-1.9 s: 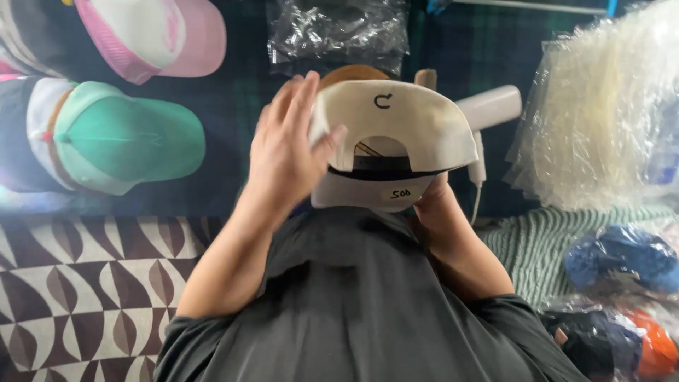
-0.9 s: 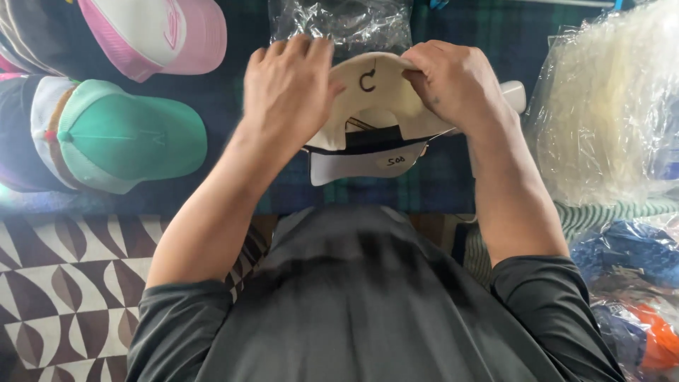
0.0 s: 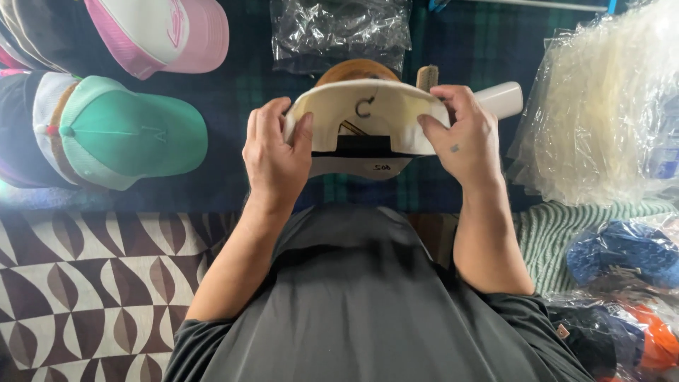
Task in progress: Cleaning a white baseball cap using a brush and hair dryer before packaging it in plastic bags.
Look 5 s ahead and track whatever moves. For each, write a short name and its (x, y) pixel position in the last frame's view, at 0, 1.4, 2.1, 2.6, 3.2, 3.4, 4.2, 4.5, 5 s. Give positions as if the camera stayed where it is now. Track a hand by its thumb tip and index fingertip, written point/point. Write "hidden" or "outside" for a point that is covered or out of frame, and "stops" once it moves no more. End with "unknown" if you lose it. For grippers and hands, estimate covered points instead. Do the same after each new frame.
white baseball cap with dark brim: (366, 122) (306, 183) (454, 127) (547, 59) (503, 46) (505, 16) outside outside outside
left hand: (308, 117)/(286, 101) (300, 138)/(301, 105) (415, 141)/(421, 130) (536, 69)/(534, 50) (494, 44)/(490, 24) (504, 20)/outside outside outside (494, 12)/outside
right hand: (427, 116)/(437, 90) (401, 198)/(381, 162) (525, 163)/(534, 145) (583, 106)/(607, 82) (548, 80)/(563, 62) (540, 57)/(554, 42) outside outside outside

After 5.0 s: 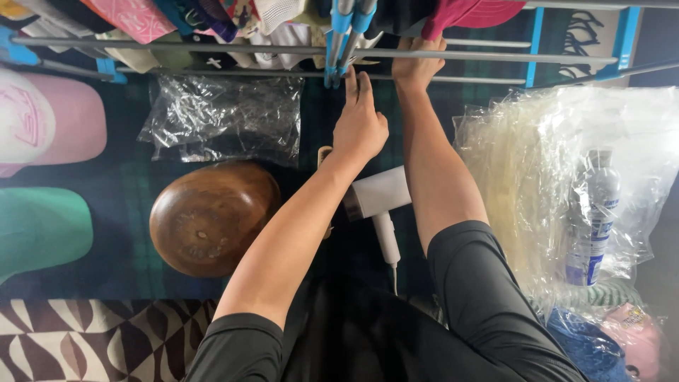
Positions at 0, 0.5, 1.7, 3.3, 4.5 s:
clear plastic bag: (223, 118) (223, 118) (205, 210) (226, 221) (207, 232)
left hand: (373, 113)/(362, 75) (304, 219)/(300, 218) (118, 301)/(116, 306) (138, 340)/(152, 331) (85, 309)/(87, 303)
right hand: (409, 33)/(422, 30) (385, 92)/(383, 88) (264, 284)/(292, 248) unknown

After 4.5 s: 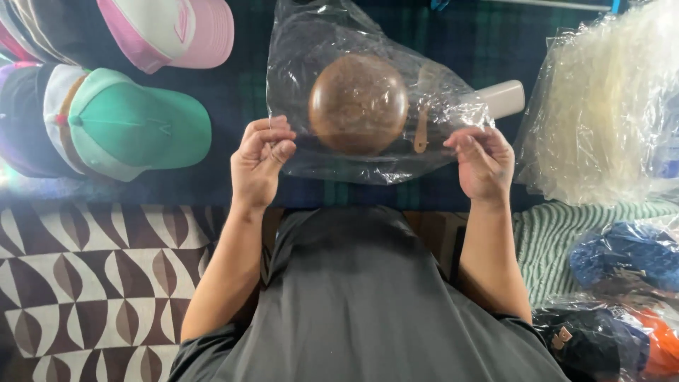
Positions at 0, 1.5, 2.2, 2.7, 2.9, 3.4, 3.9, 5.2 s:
clear plastic bag: (366, 101) (350, 98) (358, 120) (358, 113) (370, 113) (358, 113) (348, 126) outside
white and blue spray can: (669, 137) (669, 137) (669, 137) (669, 137) (669, 137) (669, 137) (669, 137) (650, 135)
left hand: (291, 142)/(290, 139) (273, 76)/(232, 39) (286, 126)/(274, 112) (393, 128)/(374, 58) (389, 120)/(372, 56) (363, 121)/(320, 60) (283, 108)/(275, 118) outside
right hand: (461, 140)/(463, 136) (432, 109)/(435, 122) (425, 138)/(427, 125) (425, 126)/(439, 110) (383, 113)/(414, 69) (385, 108)/(416, 66) (412, 134)/(411, 139) outside

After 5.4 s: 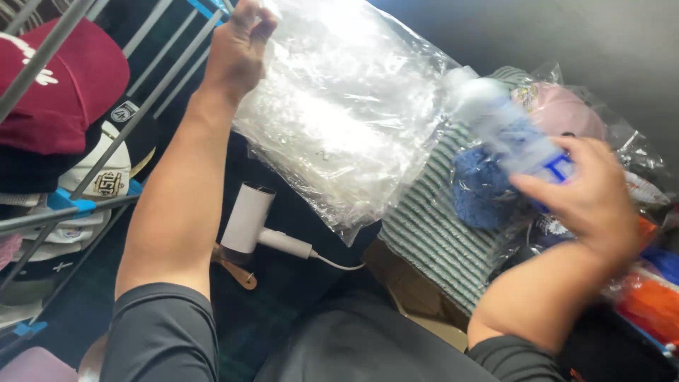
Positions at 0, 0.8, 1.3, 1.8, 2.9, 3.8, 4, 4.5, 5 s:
clear plastic bag: (345, 90) (342, 100) (346, 111) (346, 111) (346, 111) hidden hidden hidden hidden
white and blue spray can: (515, 133) (323, 89) (320, 103) (341, 114) (462, 241) stops
blue LA baseball cap: (488, 186) (488, 186) (488, 186) (488, 186) (501, 197) (333, 350) (256, 341) outside outside
clear plastic bag: (490, 184) (490, 184) (490, 184) (490, 184) (500, 201) (342, 354) (268, 338) (190, 353) (159, 370)
left hand: (272, 23)/(271, 27) (296, 77)/(275, 39) (290, 98)/(282, 66) (276, 119)/(279, 88) (500, 233)/(539, 190) outside outside outside outside
right hand: (517, 179)/(544, 144) (350, 136)/(356, 90) (344, 136)/(348, 89) (369, 116)/(379, 95) (507, 226)/(534, 202) outside/(359, 329) outside/(252, 327) (225, 326)/(216, 300) (239, 299)/(252, 268)

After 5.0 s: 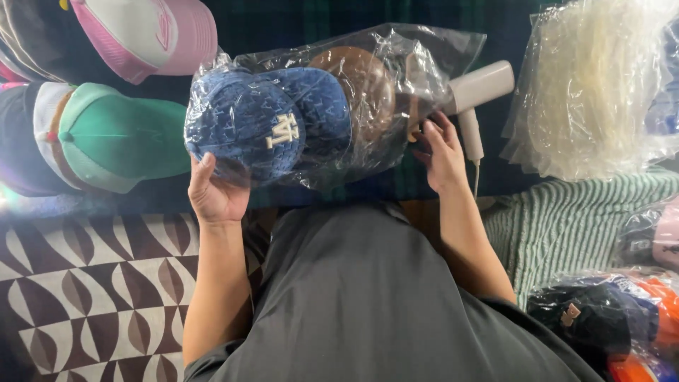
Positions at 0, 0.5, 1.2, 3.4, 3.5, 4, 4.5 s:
blue LA baseball cap: (265, 122) (266, 126) (254, 129) (401, 169) stops
clear plastic bag: (334, 108) (344, 112) (338, 113) (280, 133) (283, 129) (317, 90) (335, 71)
left hand: (212, 150)/(193, 128) (214, 153)/(209, 140) (205, 152)/(194, 147) (97, 110)/(100, 109) (156, 101)/(138, 77) (171, 19)/outside (272, 129)/(210, 83)
right hand: (427, 121)/(441, 111) (453, 99)/(459, 100) (475, 104)/(485, 98) (460, 128)/(469, 117) (485, 99)/(487, 94) (418, 69)/(417, 57) (435, 58)/(448, 34)

